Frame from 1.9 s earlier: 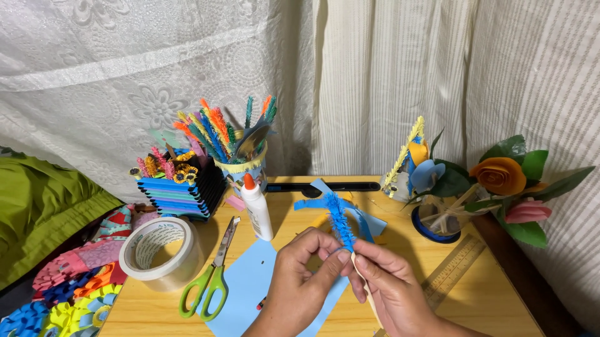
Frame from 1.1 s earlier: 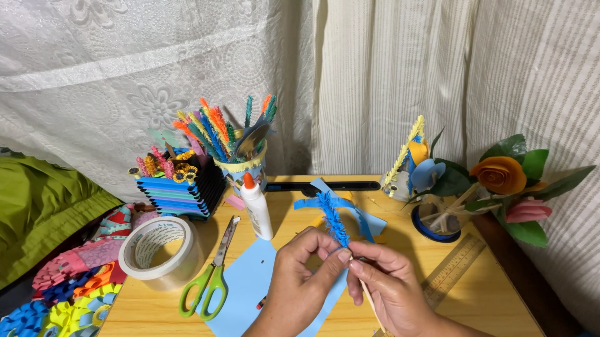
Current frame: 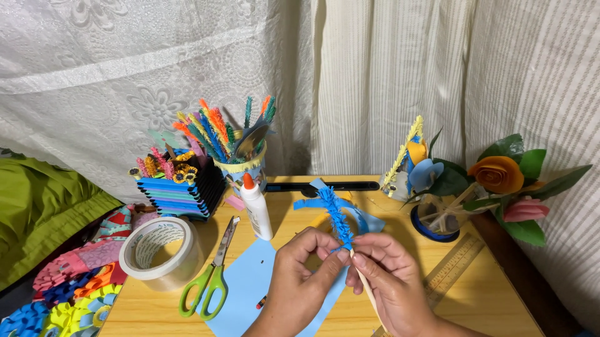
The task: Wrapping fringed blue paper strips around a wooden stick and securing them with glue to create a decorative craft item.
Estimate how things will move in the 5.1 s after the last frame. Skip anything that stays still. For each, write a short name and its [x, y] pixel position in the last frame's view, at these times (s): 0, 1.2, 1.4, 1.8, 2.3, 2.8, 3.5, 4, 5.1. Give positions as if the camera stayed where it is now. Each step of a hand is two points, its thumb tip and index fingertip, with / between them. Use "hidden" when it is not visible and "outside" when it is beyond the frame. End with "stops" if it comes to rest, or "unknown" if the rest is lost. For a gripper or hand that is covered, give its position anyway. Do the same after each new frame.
wooden stick wrapped in fluffy blue fringe: [349, 246] [348, 246] [352, 245] [349, 242] [347, 243] [346, 244] [345, 244] [346, 244] [367, 220]
left hand: [347, 252]/[339, 256] [344, 256]/[338, 252] [342, 257]/[338, 253] [343, 251]/[336, 255] [353, 260]/[338, 252] [341, 248]/[337, 257] [341, 247]/[336, 258] [342, 247]/[338, 252] [207, 174]/[203, 169]
right hand: [357, 260]/[356, 243] [355, 260]/[352, 243] [357, 258]/[355, 241] [357, 258]/[353, 242] [355, 262]/[353, 243] [355, 259]/[355, 246] [355, 260]/[351, 248] [351, 258]/[351, 242] [370, 231]/[370, 215]

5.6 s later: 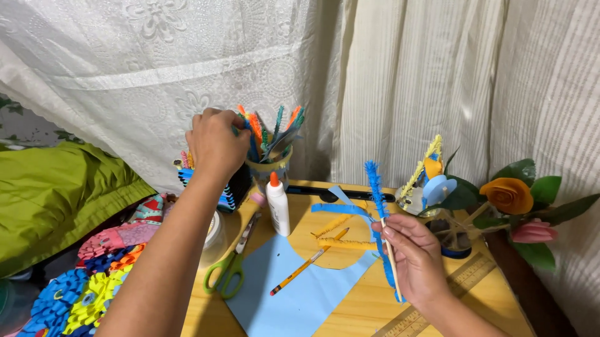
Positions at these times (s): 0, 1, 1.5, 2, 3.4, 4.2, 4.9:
slim blue fringed stick: [251, 140] [341, 193] [368, 214] [380, 220] [245, 149] hidden hidden
dark green fringed stick: hidden hidden hidden hidden hidden [214, 93] [377, 215]
left hand: [243, 133]/[243, 127] [339, 149]/[344, 135] [364, 180]/[364, 172] [379, 184]/[377, 179] [229, 131]/[227, 102] outside [375, 175]/[373, 176]

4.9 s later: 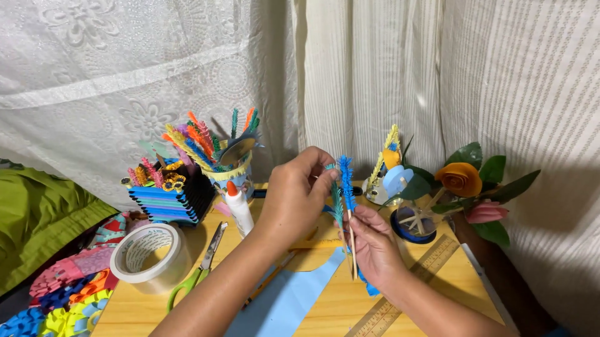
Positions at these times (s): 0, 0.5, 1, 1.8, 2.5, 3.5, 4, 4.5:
wooden stick wrapped in fluffy blue fringe: [350, 212] [350, 212] [350, 213] [348, 212] [350, 209] [362, 202] [358, 204] [350, 208]
dark green fringed stick: [339, 213] [338, 216] [339, 216] [182, 143] [182, 141] [211, 126] [217, 131] [217, 131]
left hand: [333, 173]/[331, 174] [337, 168]/[335, 170] [340, 169]/[338, 169] [116, 62]/[121, 61] [129, 87]/[131, 91] [189, 74]/[188, 73] [315, 188]/[309, 189] [346, 213]/[337, 225]
right hand: [352, 222]/[353, 211] [352, 222]/[353, 211] [352, 223]/[354, 212] [351, 223]/[352, 213] [353, 221]/[355, 209] [363, 215]/[366, 202] [359, 217]/[360, 202] [354, 225]/[355, 208]

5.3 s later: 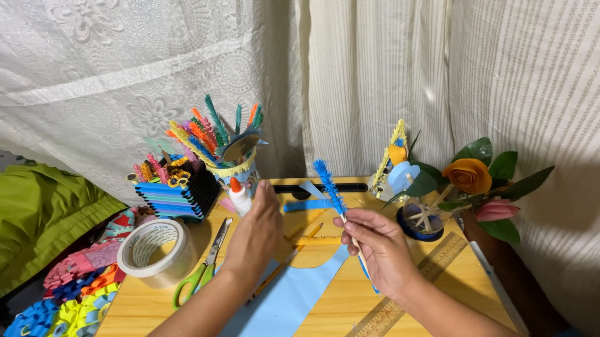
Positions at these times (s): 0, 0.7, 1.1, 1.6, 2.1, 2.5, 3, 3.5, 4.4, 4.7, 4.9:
wooden stick wrapped in fluffy blue fringe: [343, 217] [345, 220] [347, 219] [344, 231] [342, 232] [340, 233] stops
white glue bottle with orange cap: [243, 203] [239, 225] [220, 204] [261, 208] [260, 208] [261, 210] [265, 211] [264, 213] [265, 219] stops
left hand: [265, 231]/[273, 205] [248, 218]/[252, 213] [275, 212]/[266, 198] [287, 237]/[275, 214] [282, 233]/[272, 209] [281, 232]/[273, 211] [286, 234]/[272, 210] [285, 232]/[246, 191] [287, 235]/[247, 194] [288, 235]/[274, 210] [287, 234]/[240, 192]
right hand: [349, 230]/[347, 215] [350, 224]/[351, 218] [353, 222]/[353, 215] [350, 235]/[348, 222] [348, 241]/[344, 225] [348, 244]/[342, 227] stops

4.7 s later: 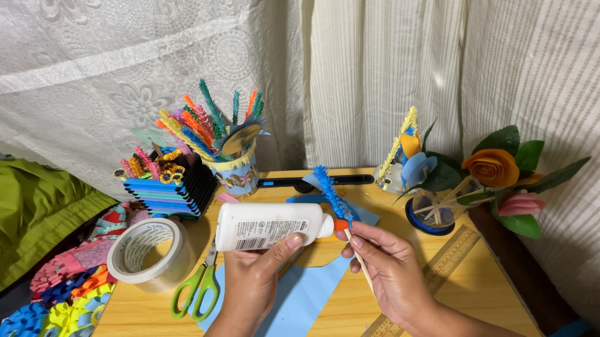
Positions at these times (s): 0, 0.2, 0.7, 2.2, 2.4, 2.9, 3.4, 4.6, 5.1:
wooden stick wrapped in fluffy blue fringe: [348, 231] [347, 231] [351, 228] [363, 207] [362, 207] [363, 211] [369, 211] [378, 220] [376, 220]
white glue bottle with orange cap: [277, 227] [276, 227] [269, 225] [224, 229] [222, 229] [229, 240] stops
left hand: [297, 237]/[280, 209] [296, 237]/[242, 189] [292, 237]/[279, 213] [240, 240]/[248, 226] [235, 242]/[239, 236] [314, 288]/[319, 269] [375, 256]/[370, 262] [379, 264]/[380, 269] [374, 260]/[366, 263]
right hand: [355, 243]/[349, 227] [355, 245]/[349, 227] [358, 241]/[353, 219] [368, 225]/[364, 202] [369, 226]/[365, 202] [368, 225]/[363, 204] [373, 228]/[371, 207] [377, 227]/[391, 219] [375, 226]/[396, 213]

